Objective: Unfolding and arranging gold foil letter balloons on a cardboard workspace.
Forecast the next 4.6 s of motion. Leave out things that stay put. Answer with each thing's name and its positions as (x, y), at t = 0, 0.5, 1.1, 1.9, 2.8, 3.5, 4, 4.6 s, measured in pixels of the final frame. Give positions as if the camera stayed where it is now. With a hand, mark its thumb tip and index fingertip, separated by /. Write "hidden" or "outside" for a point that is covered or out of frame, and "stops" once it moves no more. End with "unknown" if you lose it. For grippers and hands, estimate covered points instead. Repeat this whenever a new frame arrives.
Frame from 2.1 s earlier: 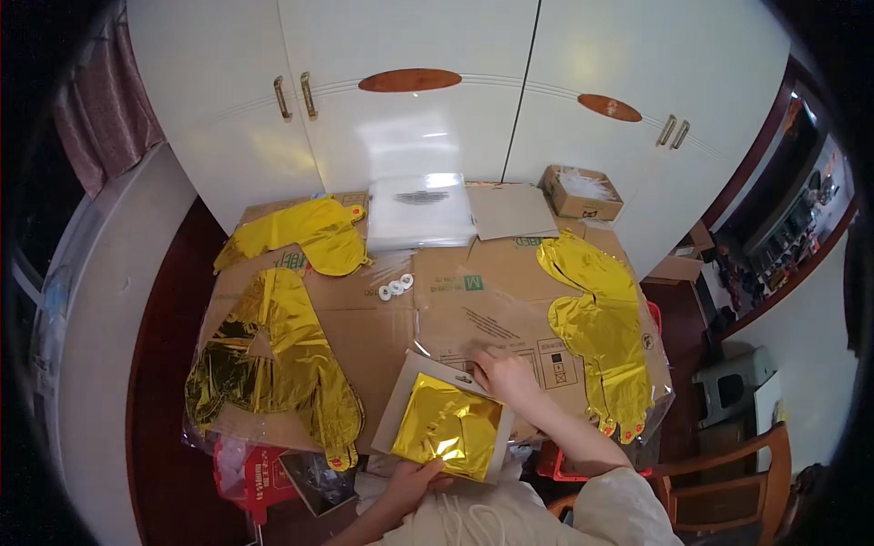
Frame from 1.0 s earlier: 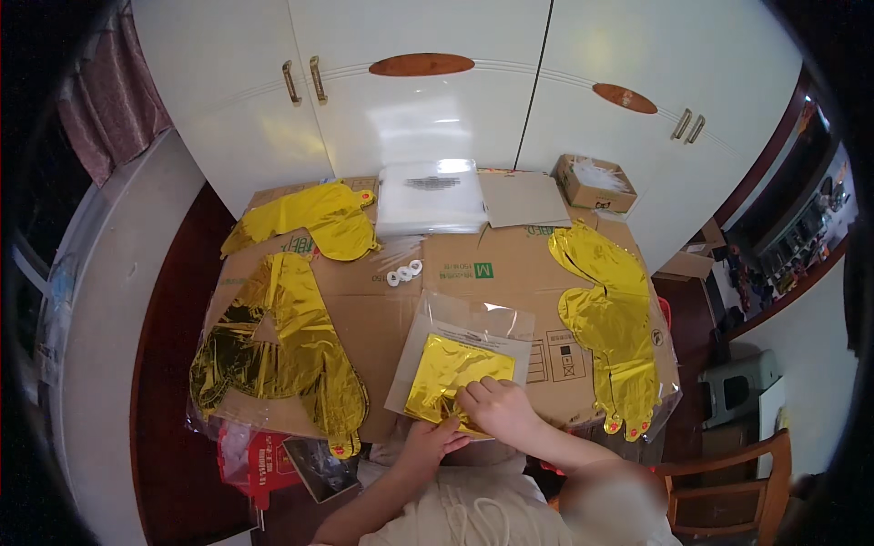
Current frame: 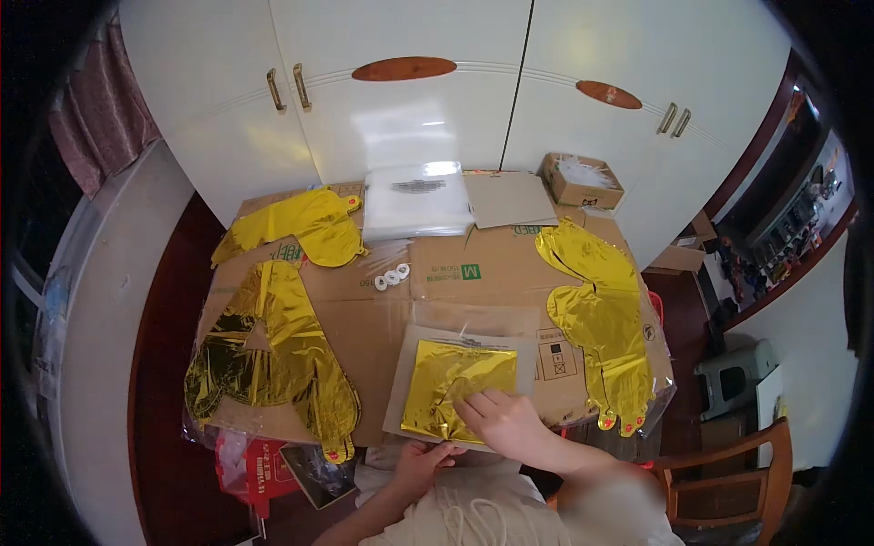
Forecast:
folded gold foil balloon: (459, 390) (458, 381) (453, 379) (454, 369) (456, 369) (465, 343) (463, 341) (466, 332)
grey cardboard backing card: (460, 386) (459, 376) (452, 382) (453, 379) (454, 373) (467, 348) (464, 342) (466, 331)
clear plastic bag with warning text: (467, 358) (463, 362) (456, 374) (455, 374) (456, 372) (467, 347) (462, 342) (464, 334)
left hand: (448, 442)/(453, 437) (445, 428)/(446, 423) (448, 439)/(454, 441) (445, 435)/(452, 432) (447, 436)/(457, 434) (410, 375)/(398, 350) (413, 349)/(413, 332) (414, 341)/(406, 320)
right hand: (474, 423)/(463, 404) (466, 426)/(459, 412) (466, 432)/(456, 412) (464, 441)/(460, 429) (455, 431)/(447, 409) (516, 319)/(523, 300) (521, 311)/(519, 293) (518, 327)/(522, 315)

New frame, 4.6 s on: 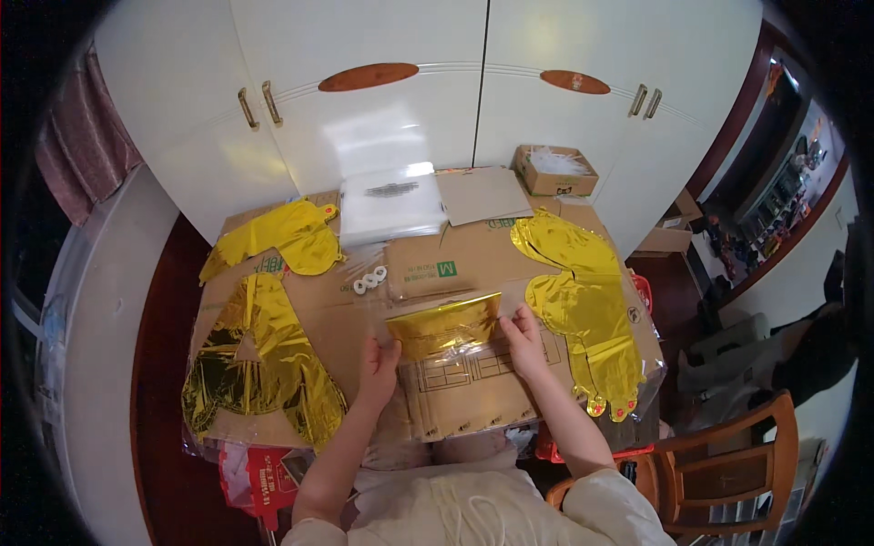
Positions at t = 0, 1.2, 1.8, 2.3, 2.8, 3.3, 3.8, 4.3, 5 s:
folded gold foil balloon: (445, 328) (449, 354) (448, 352) (455, 360) (466, 378) (466, 380) (464, 381) (462, 384) (455, 388)
grey cardboard backing card: (445, 326) (450, 346) (452, 343) (452, 343) (452, 343) (452, 343) (452, 343) (447, 349) (452, 352)
clear plastic bag with warning text: (445, 330) (449, 347) (448, 343) (448, 340) (450, 346) stops
left hand: (395, 340)/(386, 320) (418, 375)/(401, 341) (448, 395)/(451, 383) (446, 384)/(446, 374) (470, 429)/(478, 413) (472, 428)/(482, 413) (475, 430)/(487, 416) (477, 433)/(487, 419) (463, 445)/(470, 429)
right hand: (498, 319)/(501, 307) (517, 388)/(515, 368) (497, 406)/(496, 389) (500, 414)/(493, 400) (503, 430)/(501, 417) (507, 405)/(520, 396) (503, 403)/(517, 397) (515, 396)/(514, 382) (481, 341)/(472, 318)

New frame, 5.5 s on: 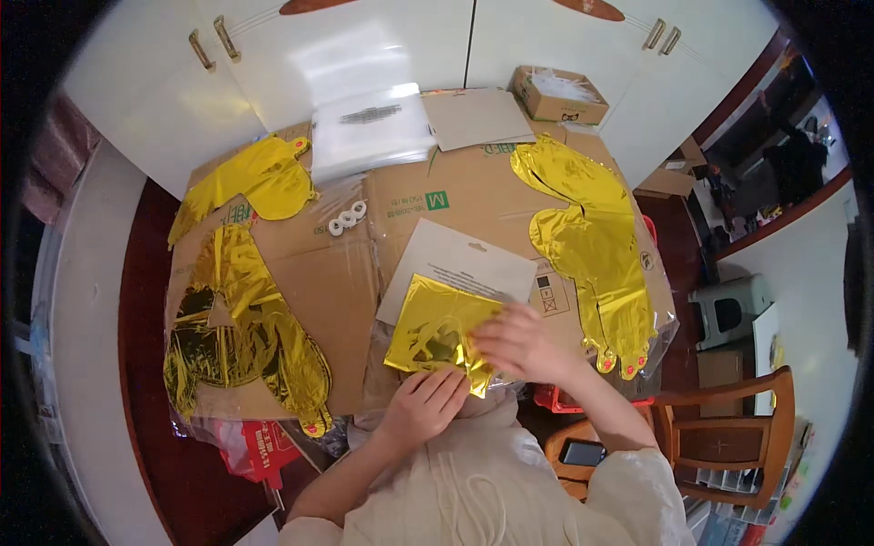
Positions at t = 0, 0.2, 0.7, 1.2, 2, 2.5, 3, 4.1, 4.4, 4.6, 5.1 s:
left hand: (455, 401)/(465, 383) (469, 398)/(481, 382) (467, 396)/(477, 380) (468, 395)/(478, 378) (469, 393)/(478, 381) (470, 394)/(477, 382) (472, 384)/(479, 371) (459, 396)/(473, 384) (461, 399)/(474, 385) stops
right hand: (492, 357)/(480, 342) (501, 377)/(492, 366) (502, 378)/(500, 370) (498, 377)/(494, 370) (496, 375)/(496, 373) (498, 374)/(497, 368) (500, 361)/(498, 349) (490, 373)/(476, 377) (484, 375)/(474, 380) stops

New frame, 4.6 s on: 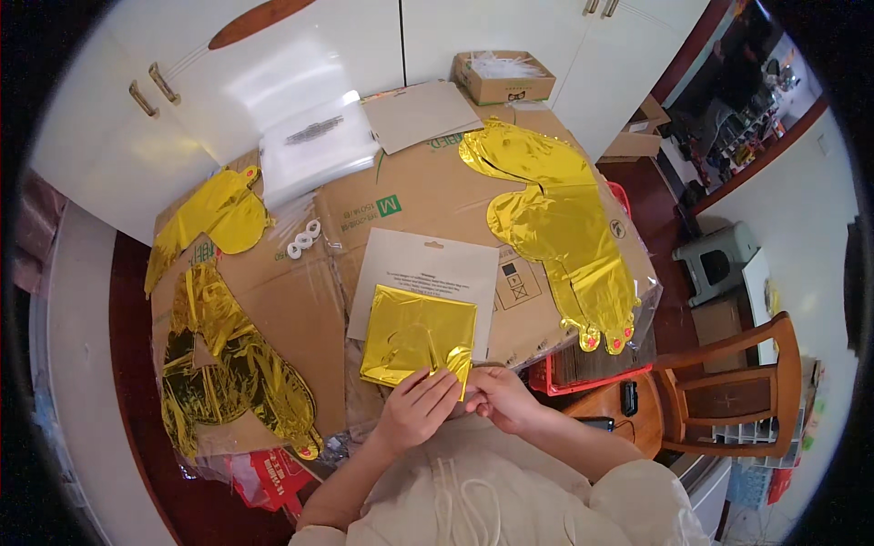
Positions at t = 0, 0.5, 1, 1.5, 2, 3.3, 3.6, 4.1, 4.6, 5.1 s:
folded gold foil balloon: (419, 339) (420, 338) (420, 338) (418, 338) (416, 326) (422, 290) (424, 289) (425, 288) (428, 281) (429, 265)
grey cardboard backing card: (423, 292) (423, 292) (423, 292) (423, 292) (423, 292) (414, 285) (413, 287) (410, 291) (398, 298) (364, 332)
clear plastic bag with warning text: (423, 292) (423, 292) (423, 292) (423, 292) (423, 292) (419, 281) (422, 282) (423, 283) (424, 278) (426, 266)
small white ribbon roll: (303, 240) (303, 240) (303, 240) (303, 240) (303, 240) (303, 240) (303, 240) (303, 240) (303, 240) (348, 259)
left hand: (446, 403)/(457, 386) (448, 405)/(461, 385) (450, 402)/(461, 386) (450, 400)/(460, 383) (442, 386)/(452, 366) (420, 358)/(426, 340) (422, 355)/(427, 335) (416, 356)/(412, 336) (313, 291)/(315, 289) (310, 258)/(304, 254)
right hand: (466, 374)/(460, 382) (465, 373)/(463, 381) (474, 360)/(463, 373) (466, 365)/(458, 375) (481, 345)/(475, 320) (462, 343)/(452, 333) (459, 347)/(453, 335) (457, 348)/(452, 336) (440, 334)/(431, 314) (444, 302)/(443, 292)

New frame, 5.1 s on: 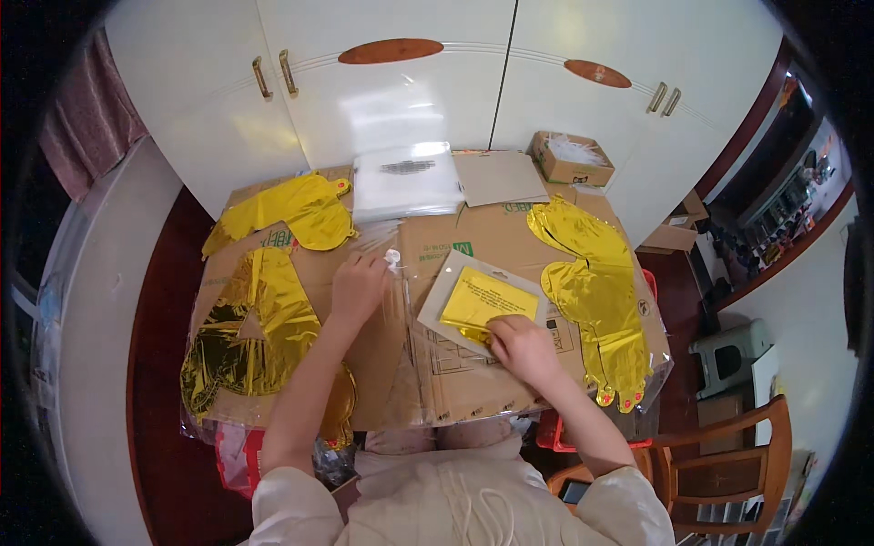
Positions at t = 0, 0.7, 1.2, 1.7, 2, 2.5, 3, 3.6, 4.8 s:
folded gold foil balloon: (489, 306) (491, 301) (483, 310) (481, 322) (479, 328) (479, 328) (479, 328) (479, 330) (488, 332)
grey cardboard backing card: (483, 307) (483, 307) (483, 307) (483, 307) (483, 307) (483, 307) (483, 307) (483, 307) (482, 329)
clear plastic bag with warning text: (485, 306) (487, 302) (478, 311) (475, 320) (474, 322) (474, 327) stops
small white ribbon roll: (423, 283) (483, 324) hidden hidden hidden hidden hidden hidden hidden
clear plastic straw: hidden hidden hidden hidden hidden (360, 261) (414, 375) (416, 378) hidden
left hand: (386, 274)/(382, 269) (480, 358)/(480, 336) (501, 380)/(477, 341) (448, 376)/(442, 355) (360, 258)/(359, 256) (355, 277)/(351, 274) (403, 399)/(401, 396) (407, 411)/(402, 411) (454, 353)/(456, 327)
right hand: (494, 339)/(496, 330) (504, 328)/(507, 319) (492, 345)/(493, 336) (489, 357)/(488, 345) (476, 370)/(480, 354) (475, 376)/(472, 358) (478, 369)/(481, 358) (478, 370)/(482, 361) (487, 367)/(488, 351)

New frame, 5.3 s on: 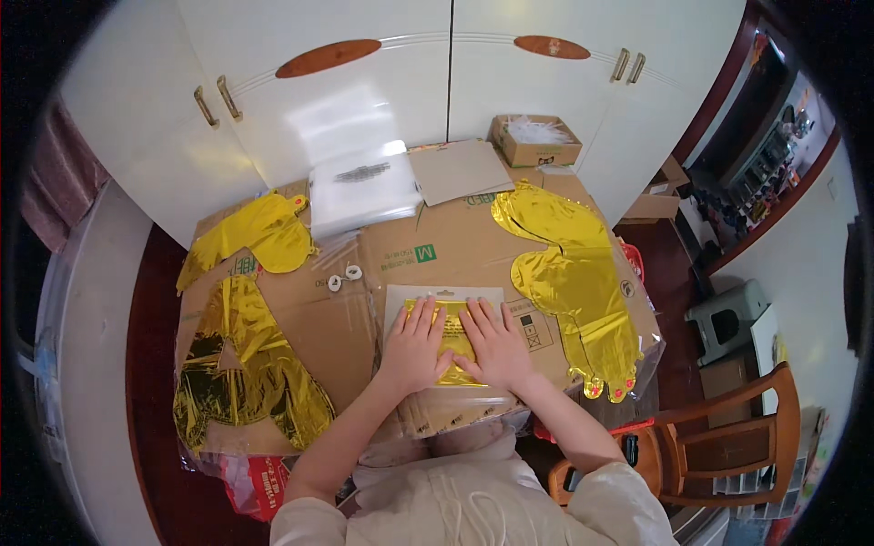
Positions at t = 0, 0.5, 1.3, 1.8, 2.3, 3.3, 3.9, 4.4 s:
clear plastic bag with warning text: (444, 336) (443, 335) (443, 340) (443, 340) (439, 351) (443, 370) stops
left hand: (449, 351)/(439, 310) (449, 349)/(435, 309) (505, 404)/(506, 386) (508, 398)/(511, 383) (463, 419)/(463, 415) (399, 448)/(403, 439) (401, 421)/(395, 421) (453, 440)/(454, 412)
right hand: (455, 359)/(467, 310) (463, 364)/(467, 319) (526, 390)/(514, 372) (526, 392)/(514, 373) (519, 409)/(503, 385) (516, 414)/(511, 403) (506, 396)/(510, 388) (473, 434)/(464, 405)

